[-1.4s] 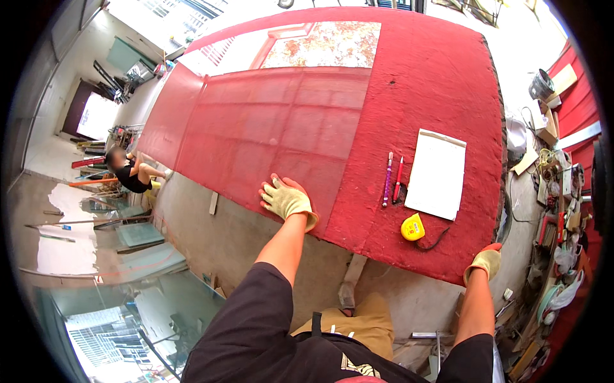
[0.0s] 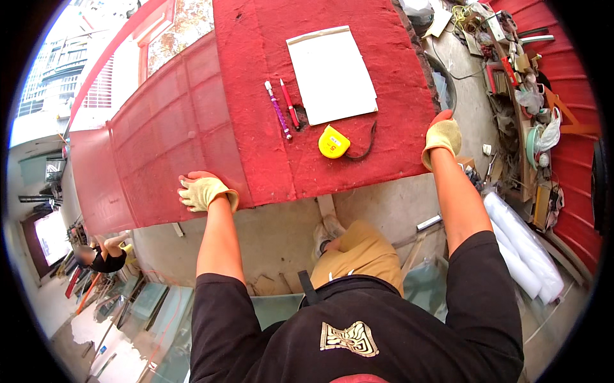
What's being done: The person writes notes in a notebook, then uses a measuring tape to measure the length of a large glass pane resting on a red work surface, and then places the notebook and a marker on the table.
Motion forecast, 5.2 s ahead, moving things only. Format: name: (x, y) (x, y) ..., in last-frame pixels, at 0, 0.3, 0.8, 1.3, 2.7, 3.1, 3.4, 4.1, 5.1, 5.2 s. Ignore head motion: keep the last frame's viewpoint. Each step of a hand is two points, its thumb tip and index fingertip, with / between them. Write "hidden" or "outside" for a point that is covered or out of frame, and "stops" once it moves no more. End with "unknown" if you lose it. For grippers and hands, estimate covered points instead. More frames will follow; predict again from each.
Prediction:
left hand: (190, 175)/(182, 178) (190, 174)/(182, 178) (190, 174)/(181, 178) (190, 172)/(181, 177) (193, 169)/(179, 174) (194, 164)/(180, 166) stops

